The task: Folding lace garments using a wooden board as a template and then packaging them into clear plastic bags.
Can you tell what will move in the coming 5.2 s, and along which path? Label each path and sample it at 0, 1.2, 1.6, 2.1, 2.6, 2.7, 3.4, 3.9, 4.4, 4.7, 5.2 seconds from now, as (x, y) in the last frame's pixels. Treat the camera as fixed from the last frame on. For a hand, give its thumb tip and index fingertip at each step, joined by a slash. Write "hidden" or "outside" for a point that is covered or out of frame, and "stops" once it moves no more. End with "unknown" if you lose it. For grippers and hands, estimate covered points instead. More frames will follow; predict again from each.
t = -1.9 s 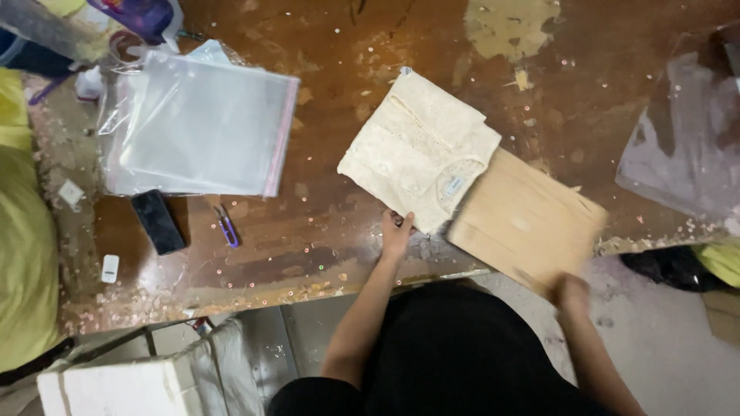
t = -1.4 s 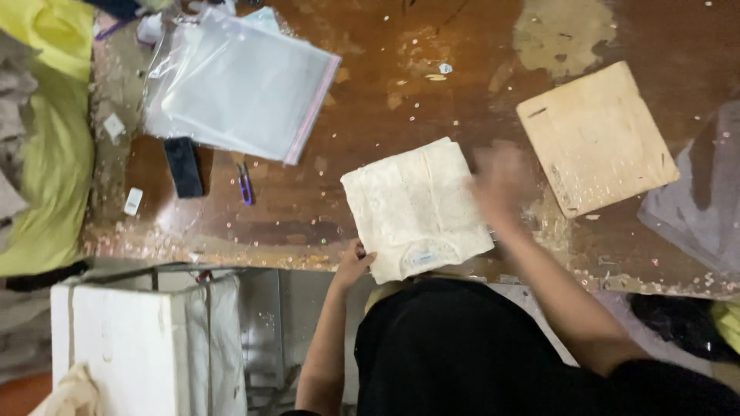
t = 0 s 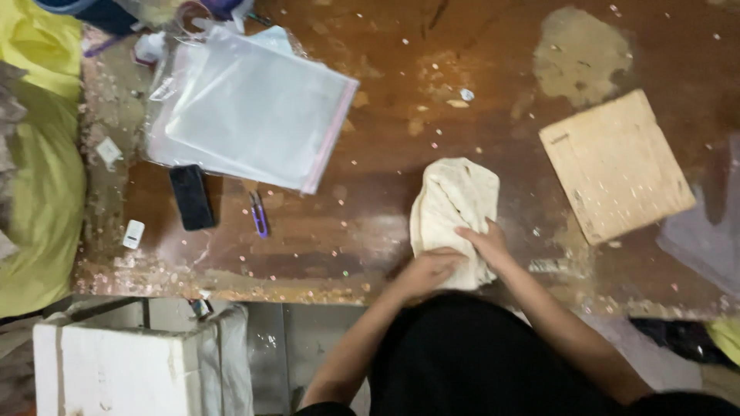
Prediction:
cream lace garment: (456, 222) (561, 234) (634, 278) (613, 298) (567, 310) (557, 312) (549, 260) (572, 267) (562, 272) (566, 263) (551, 253)
clear plastic bag: hidden (408, 210) (428, 182) (423, 205) (474, 185) (473, 194) (510, 183) (510, 217) (506, 226) (498, 217) (496, 223)
left hand: (450, 264)/(454, 250) (456, 268)/(453, 259) (483, 243)/(488, 226) (480, 271)/(487, 246) (508, 230)/(524, 227) (509, 246)/(523, 245) (561, 319)/(569, 298) (503, 282)/(503, 286) (547, 304)/(555, 290) (462, 263)/(448, 240) (461, 253)/(444, 232)
right hand: (448, 227)/(471, 219) (550, 259)/(568, 257) (585, 290)/(599, 293) (565, 307)/(580, 295) (528, 303)/(534, 281) (520, 298)/(522, 275) (501, 263)/(519, 249) (512, 251)/(532, 242) (493, 253)/(515, 236) (491, 245)/(519, 226) (487, 256)/(514, 223)

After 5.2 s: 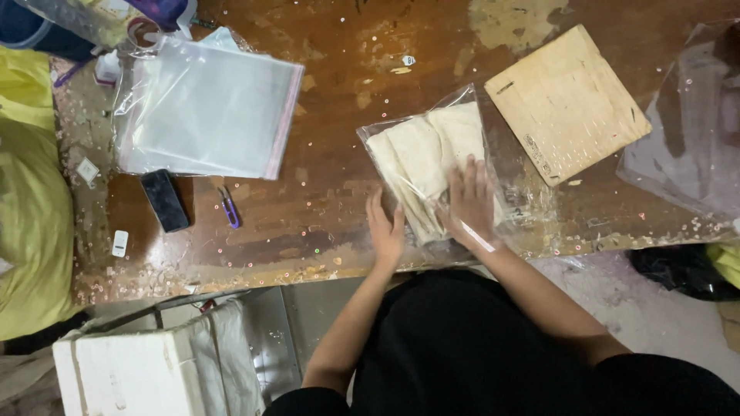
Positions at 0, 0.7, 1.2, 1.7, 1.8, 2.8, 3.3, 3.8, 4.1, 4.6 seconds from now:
cream lace garment: (432, 169) (447, 175) (439, 175) (441, 147) (413, 136) (413, 136) (413, 136) (413, 136) (413, 136) (415, 153)
clear plastic bag: (432, 169) (447, 175) (441, 177) (442, 150) (442, 152) (415, 142) (408, 142) (415, 152) stops
left hand: (402, 203)/(386, 187) (444, 182)/(443, 159) (422, 223)/(416, 225) (458, 221)/(434, 194) (440, 239)/(402, 209) (381, 220)/(388, 221) (358, 212)/(364, 216) (363, 226)/(368, 218) (371, 238)/(371, 232) (361, 211)/(360, 215)
right hand: (430, 203)/(450, 167) (435, 214)/(420, 206) (480, 221)/(503, 194) (459, 228)/(449, 226) (473, 234)/(474, 227) (394, 240)/(396, 235) (678, 193)/(682, 194) (484, 215)/(478, 207) (479, 220)/(481, 216) (479, 187)/(479, 190)

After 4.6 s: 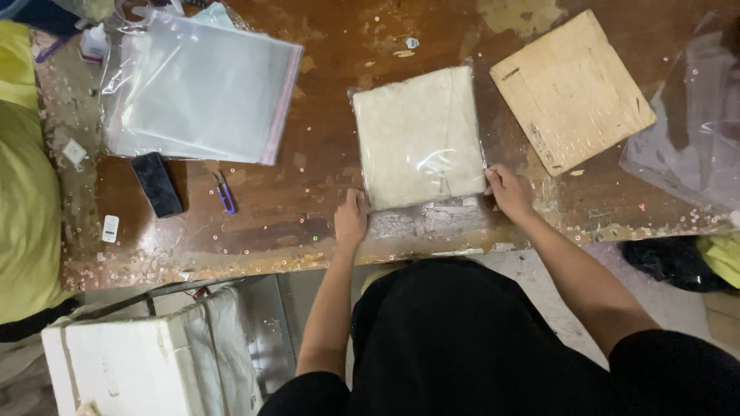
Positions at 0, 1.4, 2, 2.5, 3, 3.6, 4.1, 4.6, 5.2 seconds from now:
cream lace garment: (419, 138) (414, 138) outside hidden hidden hidden hidden hidden hidden
clear plastic bag: (419, 138) (414, 136) outside hidden hidden hidden hidden hidden hidden
left hand: (362, 196)/(361, 201) (386, 146)/(386, 135) (356, 142)/(360, 136) (379, 181)/(375, 158) (377, 191)/(373, 165) (376, 205)/(375, 180) (435, 229)/(436, 201) stops
right hand: (484, 173)/(483, 177) (399, 215)/(393, 211) outside (427, 199)/(424, 171) (422, 216)/(421, 190) (410, 213)/(414, 189) (443, 238)/(440, 215) (447, 246)/(445, 221) (448, 248)/(445, 221)

